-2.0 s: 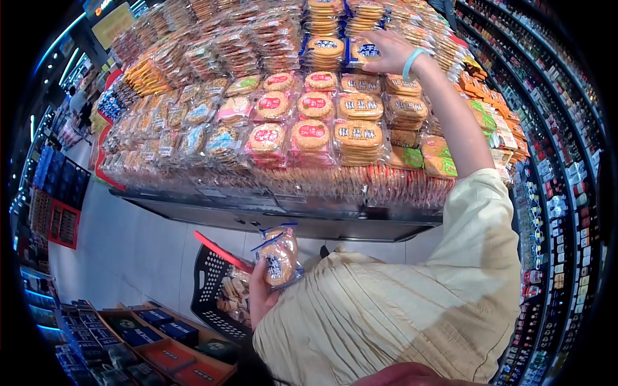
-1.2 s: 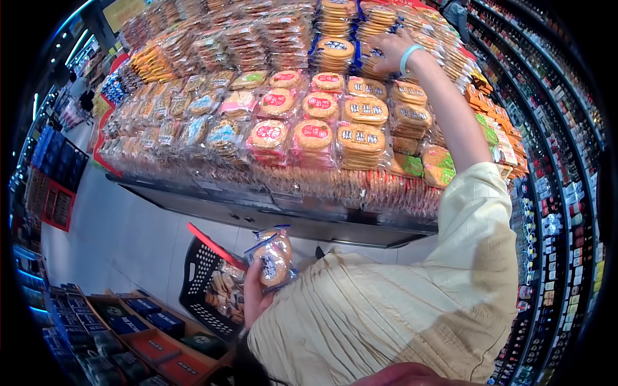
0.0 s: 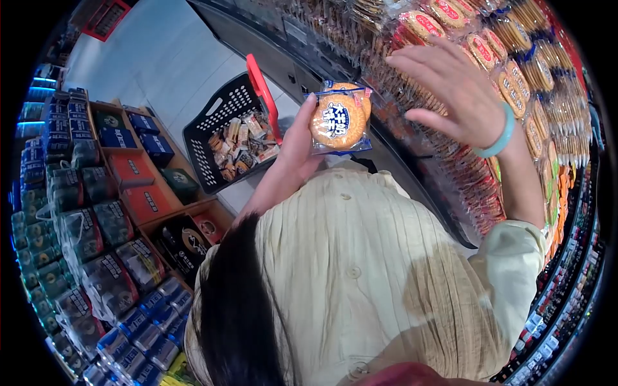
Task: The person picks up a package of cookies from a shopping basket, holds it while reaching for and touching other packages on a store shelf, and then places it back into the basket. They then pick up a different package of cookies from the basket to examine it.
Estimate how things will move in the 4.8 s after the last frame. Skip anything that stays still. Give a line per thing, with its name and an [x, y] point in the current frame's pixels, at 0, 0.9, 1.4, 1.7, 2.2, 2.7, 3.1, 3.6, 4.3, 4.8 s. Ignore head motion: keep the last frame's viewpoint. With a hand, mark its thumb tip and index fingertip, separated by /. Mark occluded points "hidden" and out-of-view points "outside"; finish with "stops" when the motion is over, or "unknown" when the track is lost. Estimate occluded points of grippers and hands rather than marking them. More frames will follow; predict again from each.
blue-edged round cookie pack: [337, 122] [310, 102] [414, 62] [532, 37] [522, 28] [522, 29] [517, 28] [511, 28] [518, 30] [522, 31]
blue-edged round cookie pack: [351, 98] [291, 79] [330, 95] [330, 97] [333, 103] [336, 106] [332, 110] [332, 116] [352, 99] [368, 84]
left hand: [316, 95]/[345, 98] [302, 96]/[299, 82] [307, 85]/[329, 81] [307, 87]/[330, 86] [310, 93]/[333, 93] [314, 93]/[335, 96] [311, 103]/[333, 101] [315, 108]/[334, 104] [344, 113]/[353, 87] [351, 109]/[356, 80]
right hand: [415, 109]/[400, 58] [314, 125]/[307, 67] [409, 98]/[416, 23] [523, 45]/[539, 22] [517, 37]/[524, 15] [522, 40]/[527, 19] [524, 42]/[528, 20] [522, 48]/[526, 18] [494, 62]/[497, 9] [388, 133]/[395, 57]

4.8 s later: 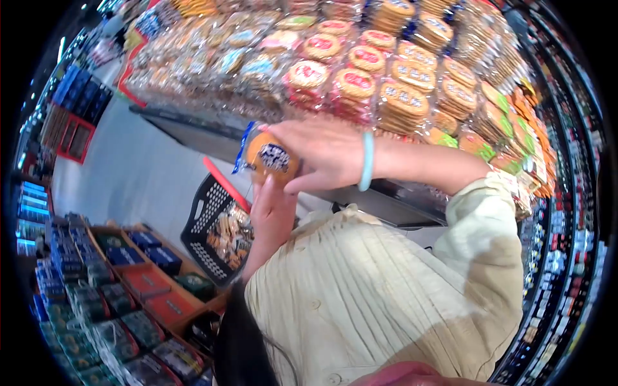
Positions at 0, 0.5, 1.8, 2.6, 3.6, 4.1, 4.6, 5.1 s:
blue-edged round cookie pack: [270, 157] [297, 133] [437, 16] [432, 30] hidden hidden hidden hidden
left hand: [271, 181]/[268, 156] [283, 167]/[287, 117] [283, 189]/[298, 175] [287, 194]/[297, 185] [240, 244]/[239, 243] [225, 264]/[224, 257] [230, 260]/[230, 255] [231, 265]/[233, 261]
right hand: [296, 187]/[274, 127] [309, 163]/[284, 97] [445, 35]/[436, 6] [435, 27]/[424, 10] [216, 181]/[213, 159] [218, 182]/[223, 177] [225, 179]/[232, 179] [224, 180]/[232, 178]

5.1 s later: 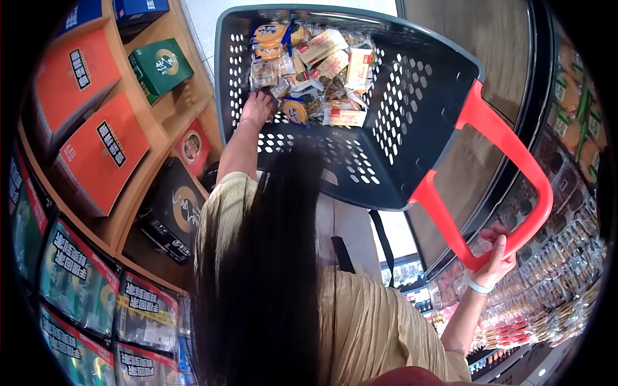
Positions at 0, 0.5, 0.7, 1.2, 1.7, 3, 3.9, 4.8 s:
blue-edged round cookie pack: [295, 112] [295, 112] [303, 110] [304, 110] [314, 113] [475, 307] [474, 316] [479, 359]
blue-edged round cookie pack: [265, 106] [282, 122] [297, 123] [298, 120] [328, 131] [471, 311] [462, 317] [463, 337]
black shopping basket with red handle: [340, 104] [340, 106] [340, 103] [338, 107] [337, 111] [360, 138] stops
left hand: [264, 111]/[270, 102] [269, 124]/[277, 116] [288, 124]/[294, 118] [288, 123]/[291, 115] [315, 144]/[318, 133] [457, 341]/[473, 323] [459, 348]/[469, 334] [457, 372]/[477, 351]
right hand: [503, 236]/[499, 226] [503, 236]/[497, 227] [503, 235]/[498, 228] [505, 234]/[499, 226] [503, 233]/[501, 227] [496, 330]/[492, 316] [480, 326]/[482, 320] [463, 360]/[491, 366]

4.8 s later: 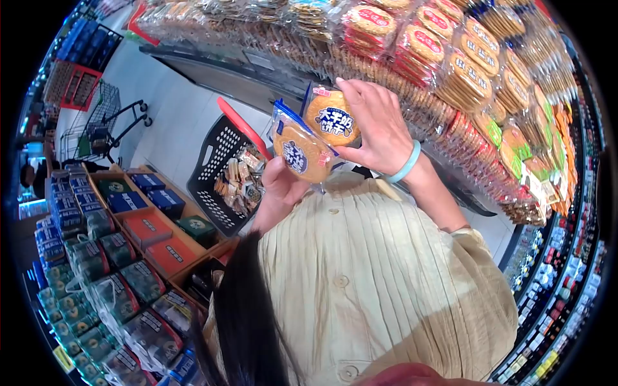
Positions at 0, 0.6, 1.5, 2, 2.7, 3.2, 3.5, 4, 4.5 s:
blue-edged round cookie pack: [331, 118] [374, 112] outside outside stops
blue-edged round cookie pack: [300, 152] [332, 156] [363, 136] [376, 133] [344, 125] [317, 112] [314, 101] [328, 96] outside
blue-edged round cookie pack: hidden hidden hidden hidden [322, 118] [281, 116] [274, 123] [277, 119] [323, 120]
left hand: [277, 161]/[303, 128] [288, 150]/[321, 117] [324, 144]/[343, 128] [338, 137]/[353, 124] [321, 131]/[334, 119] [303, 129]/[295, 110] [309, 132]/[277, 106] [287, 137]/[291, 103] [307, 121]/[323, 106]
right hand: [339, 150]/[344, 80] [373, 143]/[382, 70] outside outside [431, 29]/outside [340, 133]/[350, 93] [298, 137]/[332, 78] [305, 134]/[329, 59] unknown

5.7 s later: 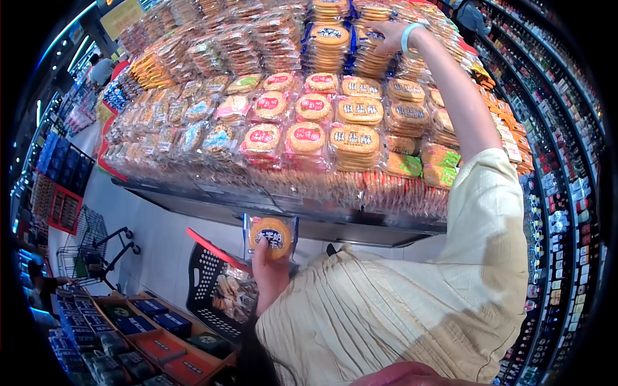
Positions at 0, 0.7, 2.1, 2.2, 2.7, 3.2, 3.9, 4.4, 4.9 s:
blue-edged round cookie pack: [270, 237] [261, 228] [292, 86] [314, 39] [325, 25] [327, 29] [340, 29] hidden hidden
left hand: [262, 240]/[266, 227] [237, 240]/[255, 211] [251, 250]/[279, 232] [256, 246]/[280, 231] [265, 243]/[279, 230] [271, 242]/[283, 230] [272, 249]/[280, 241] [260, 254]/[267, 248] [225, 287]/[230, 283]
right hand: [381, 49]/[367, 21] [286, 201]/[252, 164] [298, 115]/[280, 62] [312, 63]/[305, 20] [322, 38]/[320, 12] [331, 43]/[322, 16] [337, 33]/[327, 17] [232, 172]/[194, 168] [199, 244]/[195, 220]

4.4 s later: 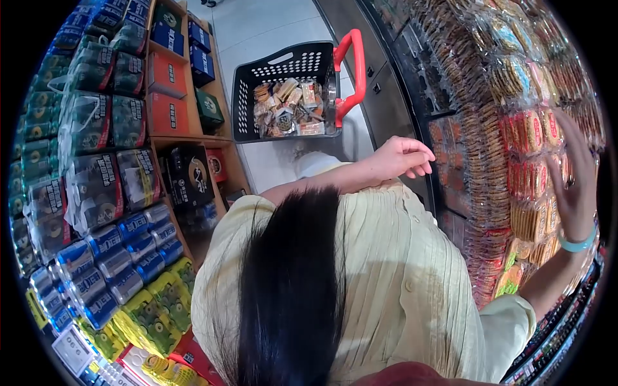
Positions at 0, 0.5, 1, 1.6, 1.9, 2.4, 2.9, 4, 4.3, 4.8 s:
bunch of blue-edged cookie packs: [262, 93] [262, 93] [262, 93] [262, 93] [262, 90] [265, 94] [269, 97] [304, 109] [313, 109] [343, 131]
black shopping basket with red handle: [288, 95] [288, 95] [284, 98] [285, 92] [284, 89] [284, 88] [283, 87] [272, 86] [275, 90] [285, 96]
left hand: [427, 157]/[433, 161] [342, 116]/[349, 118] [300, 116]/[303, 119] [264, 99]/[261, 105] [261, 87]/[257, 97] [263, 88]/[255, 104] [266, 89]/[260, 100] [284, 104]/[297, 96] [296, 106]/[302, 95] [337, 136]/[336, 122]
right hand: [553, 156]/[558, 113] [367, 57]/[387, 40] [348, 47]/[355, 57] [352, 51]/[355, 62] [350, 50]/[353, 63] [353, 51]/[357, 65] [353, 51]/[357, 64] [352, 50]/[354, 62] [349, 52]/[352, 62] [357, 134]/[366, 83]

